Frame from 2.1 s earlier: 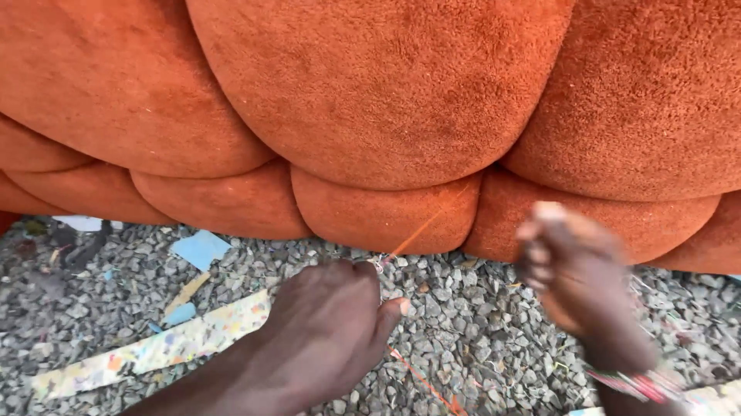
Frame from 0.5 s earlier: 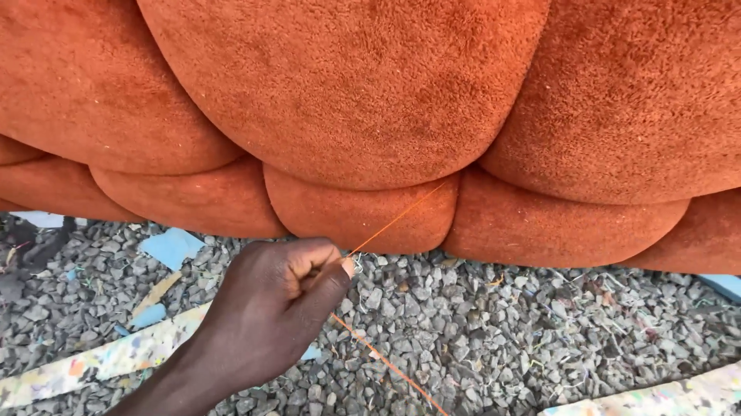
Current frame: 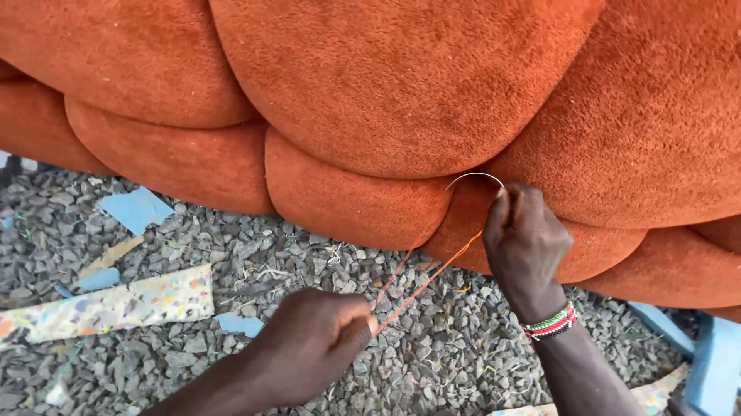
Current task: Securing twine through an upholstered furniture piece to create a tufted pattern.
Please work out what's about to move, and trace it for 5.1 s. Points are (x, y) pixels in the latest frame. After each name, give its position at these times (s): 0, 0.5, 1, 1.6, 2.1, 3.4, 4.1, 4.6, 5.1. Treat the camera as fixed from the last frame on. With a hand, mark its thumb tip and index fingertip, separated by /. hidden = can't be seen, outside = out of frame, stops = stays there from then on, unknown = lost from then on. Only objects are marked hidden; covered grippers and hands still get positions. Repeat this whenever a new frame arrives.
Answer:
orange twine: (399, 307) (414, 304) (415, 297) (414, 283) (427, 277) (447, 219) (460, 213) (444, 190) (464, 209)
curved metal needle: (475, 174) (477, 169) (491, 178) (487, 184) (483, 189) hidden hidden hidden hidden
left hand: (363, 317)/(337, 342) (384, 331)/(348, 343) (381, 337)/(349, 350) (388, 342)/(352, 347) (392, 346)/(361, 354) (446, 307)/(457, 274) (451, 281)/(468, 226) (442, 291)/(463, 264) (440, 291)/(463, 277)
right hand: (507, 193)/(511, 197) (503, 190)/(503, 180) (496, 188)/(498, 182) (495, 179)/(481, 180) (467, 203)/(479, 176) (468, 173)/(477, 179) (464, 197)/(461, 186) (451, 185)/(451, 173) (453, 183)/(465, 175)

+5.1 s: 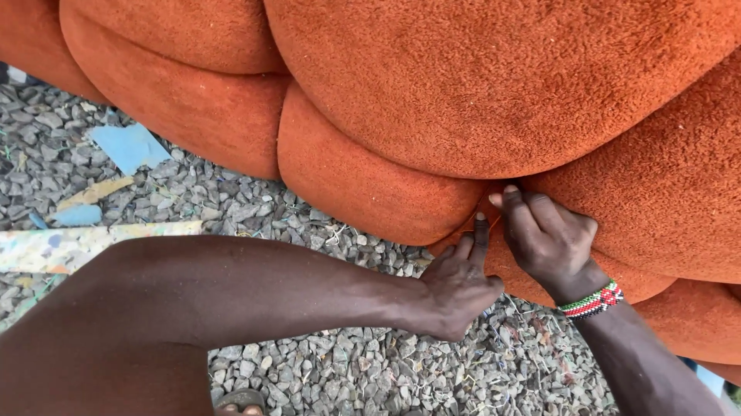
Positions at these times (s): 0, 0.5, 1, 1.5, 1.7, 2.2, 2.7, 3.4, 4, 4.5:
orange twine: (492, 225) (499, 222) (481, 242) (505, 226) (500, 233) (505, 229) (486, 248) (489, 238) (494, 224) (478, 234)
left hand: (449, 308)/(476, 297) (475, 308)/(500, 259) (488, 291)/(496, 297) (512, 286)/(492, 219) (497, 289)/(497, 288) (495, 296)/(498, 305) (516, 301)/(518, 276) (489, 295)/(494, 284) (480, 300)/(500, 284) (496, 320)/(484, 294)
right hand: (494, 199)/(509, 193) (494, 208)/(513, 197) (493, 193)/(517, 186) (511, 191)/(525, 197) (499, 210)/(516, 196) (499, 206)/(524, 204) (498, 205)/(526, 207) (497, 210)/(509, 188) (503, 194)/(517, 209) (519, 234)/(521, 218)

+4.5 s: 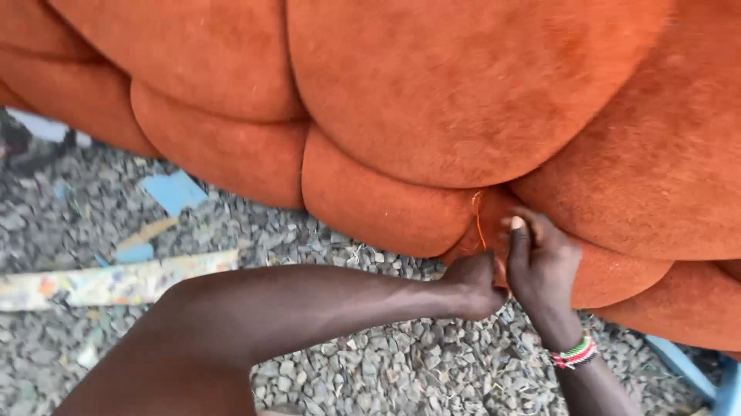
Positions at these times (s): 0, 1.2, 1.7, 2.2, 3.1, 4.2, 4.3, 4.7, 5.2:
orange twine: (478, 224) (478, 233) (494, 243) (499, 232) (478, 231) (526, 215) (518, 211) (492, 212) (486, 237)
left hand: (503, 297)/(491, 277) (479, 223)/(490, 237) (472, 220)/(475, 200) (475, 204)/(487, 200) (487, 200)/(486, 224) (482, 247)/(480, 220) (495, 266)/(490, 221) (473, 293)/(505, 230) (464, 309)/(499, 268)
right hand: (512, 218)/(511, 204) (499, 265)/(487, 281) (527, 226)/(517, 231) (512, 227)/(504, 233) (465, 253)/(457, 262) (541, 223)/(540, 221) (530, 214)/(529, 214) (525, 213)/(511, 202) (513, 216)/(513, 215)

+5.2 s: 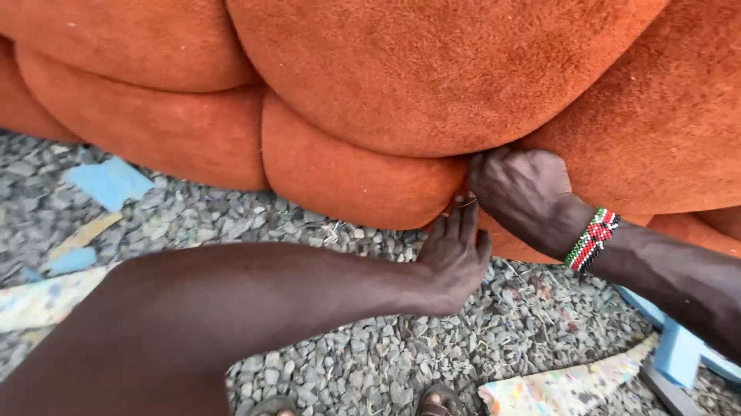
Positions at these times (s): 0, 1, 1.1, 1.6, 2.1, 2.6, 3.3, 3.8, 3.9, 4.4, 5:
orange twine: (467, 201) (475, 199) (477, 204) (467, 183) (459, 167) (465, 173) (469, 172) (460, 245) (456, 247) (646, 213) (539, 324)
curved metal needle: hidden hidden hidden hidden hidden hidden (504, 257) (532, 257) (543, 260) (638, 290) hidden
left hand: (446, 277)/(479, 231) (454, 288)/(482, 252) (457, 289)/(482, 258) (459, 246)/(453, 241) (445, 194)/(449, 203) (456, 188)/(450, 204) (497, 252)/(479, 266) (499, 382)/(479, 385) (500, 398)/(492, 405) (515, 233)/(513, 211) (492, 299)/(481, 284)
right hand: (494, 177)/(494, 175) (488, 163)/(484, 145) (489, 168)/(485, 155) (506, 175)/(508, 166) (465, 179)/(463, 182) (479, 194)/(474, 189) (517, 272)/(501, 279) (520, 249)/(507, 245) (485, 251)/(462, 249) (711, 247)/(669, 263) (680, 413)/outside

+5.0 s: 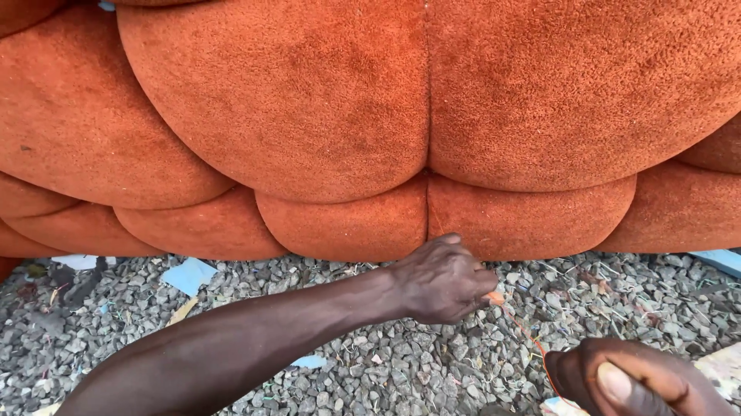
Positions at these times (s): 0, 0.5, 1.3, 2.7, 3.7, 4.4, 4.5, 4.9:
orange twine: (512, 317) (466, 270) (453, 251) (423, 197) (404, 319) (435, 306) (440, 304) (417, 221)
left hand: (486, 304)/(479, 291) (457, 267)/(433, 283) (432, 254)/(422, 256) (418, 217)/(431, 231) (435, 231)/(423, 246) (434, 238)/(426, 250) (420, 230)/(412, 243) (418, 233)/(402, 246)
right hand: (600, 371)/(616, 413) (567, 299)/(546, 285) (470, 205)/(470, 208) (547, 237)/(558, 237) (437, 176)/(435, 199) (444, 186)/(447, 198) (442, 191)/(444, 205) (467, 208)/(467, 203)

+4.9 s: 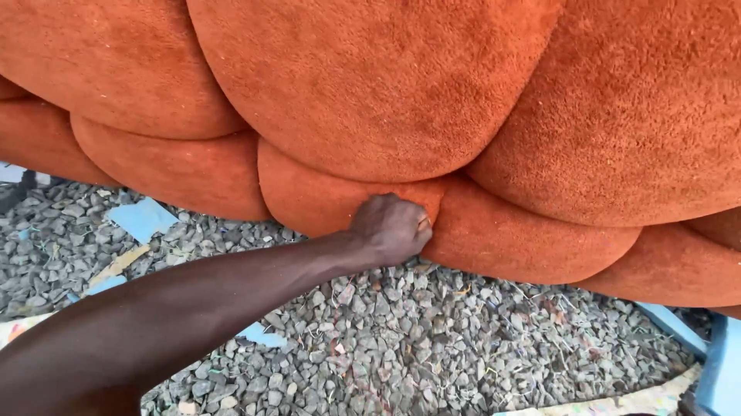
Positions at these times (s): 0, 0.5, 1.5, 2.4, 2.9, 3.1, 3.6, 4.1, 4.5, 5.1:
curved metal needle: hidden hidden (453, 192) (443, 197) hidden hidden hidden hidden (440, 212) (438, 225)
right hand: (504, 222)/(503, 216) (477, 203)/(472, 208) (467, 196)/(459, 196) (454, 202)/(444, 201) (467, 219)/(454, 209) (466, 209)/(448, 206) (448, 200)/(441, 197) (449, 217)/(453, 200) (443, 197)/(450, 201) (439, 208)/(445, 210)

